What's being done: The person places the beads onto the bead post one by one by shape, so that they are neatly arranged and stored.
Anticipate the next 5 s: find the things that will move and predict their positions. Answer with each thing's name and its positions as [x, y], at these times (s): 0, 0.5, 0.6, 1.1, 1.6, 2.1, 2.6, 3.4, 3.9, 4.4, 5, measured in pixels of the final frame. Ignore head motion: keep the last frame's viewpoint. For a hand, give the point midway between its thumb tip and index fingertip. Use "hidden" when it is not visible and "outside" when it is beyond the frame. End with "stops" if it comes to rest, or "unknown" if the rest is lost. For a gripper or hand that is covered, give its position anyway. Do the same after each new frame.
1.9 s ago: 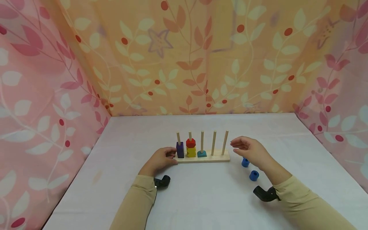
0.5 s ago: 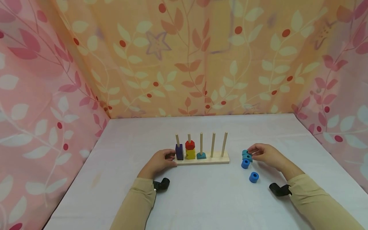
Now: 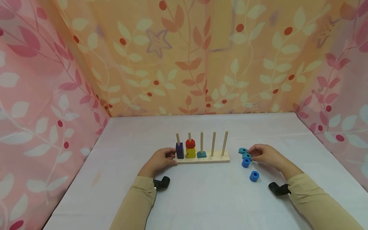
teal half-round bead: [247, 157] [247, 157] [247, 156] [248, 142] [231, 125] [207, 127] [202, 130] [201, 133] [201, 138] [201, 144] [201, 151]
right hand: [249, 157] [249, 160] [249, 159] [250, 143] [234, 126] [210, 128] [203, 131] [203, 131] [204, 135] [203, 145] [204, 152]

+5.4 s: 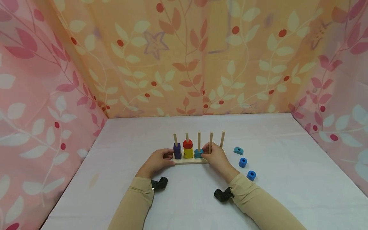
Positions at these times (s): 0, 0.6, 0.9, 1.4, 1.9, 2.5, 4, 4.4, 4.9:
teal half-round bead: [239, 151] [239, 151] [239, 151] [239, 151] [239, 151] [238, 150] [238, 140] [233, 130] [218, 127]
right hand: [202, 153] [204, 149] [209, 148] [232, 145] [244, 146] [240, 152] [240, 142] [235, 132] [221, 127]

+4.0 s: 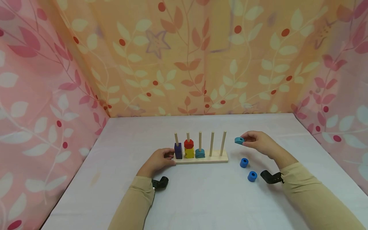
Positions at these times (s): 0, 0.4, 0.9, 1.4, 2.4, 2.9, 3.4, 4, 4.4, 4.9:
teal half-round bead: [239, 141] [234, 131] [219, 128] [205, 129] [200, 131] [200, 137] [199, 145] [199, 149] stops
right hand: [241, 142] [236, 132] [223, 127] [207, 128] [202, 131] [203, 134] [203, 143] [202, 150] [204, 146] [211, 146]

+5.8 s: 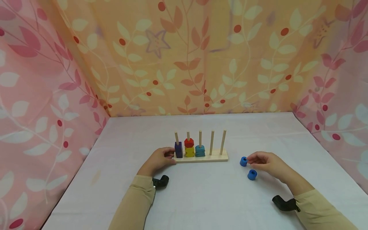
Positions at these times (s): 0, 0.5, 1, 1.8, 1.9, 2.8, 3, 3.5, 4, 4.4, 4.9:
blue cylindrical bead: [252, 174] [253, 174] [253, 168] [236, 128] [234, 125] [213, 129] [213, 130] [212, 137] [211, 148] [211, 151] [211, 152]
right hand: [249, 163] [251, 176] [251, 169] [234, 128] [232, 125] [211, 130] [211, 132] [212, 137] [211, 148] [211, 152] [211, 153]

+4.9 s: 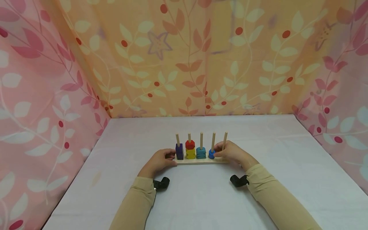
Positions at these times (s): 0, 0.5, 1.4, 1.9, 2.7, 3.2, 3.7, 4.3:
blue cylindrical bead: [245, 164] [245, 164] [245, 164] [245, 164] [243, 138] [230, 124] [216, 127] [215, 134]
right hand: [212, 155] [228, 148] [244, 164] [243, 165] [241, 138] [228, 124] [214, 127] [213, 135]

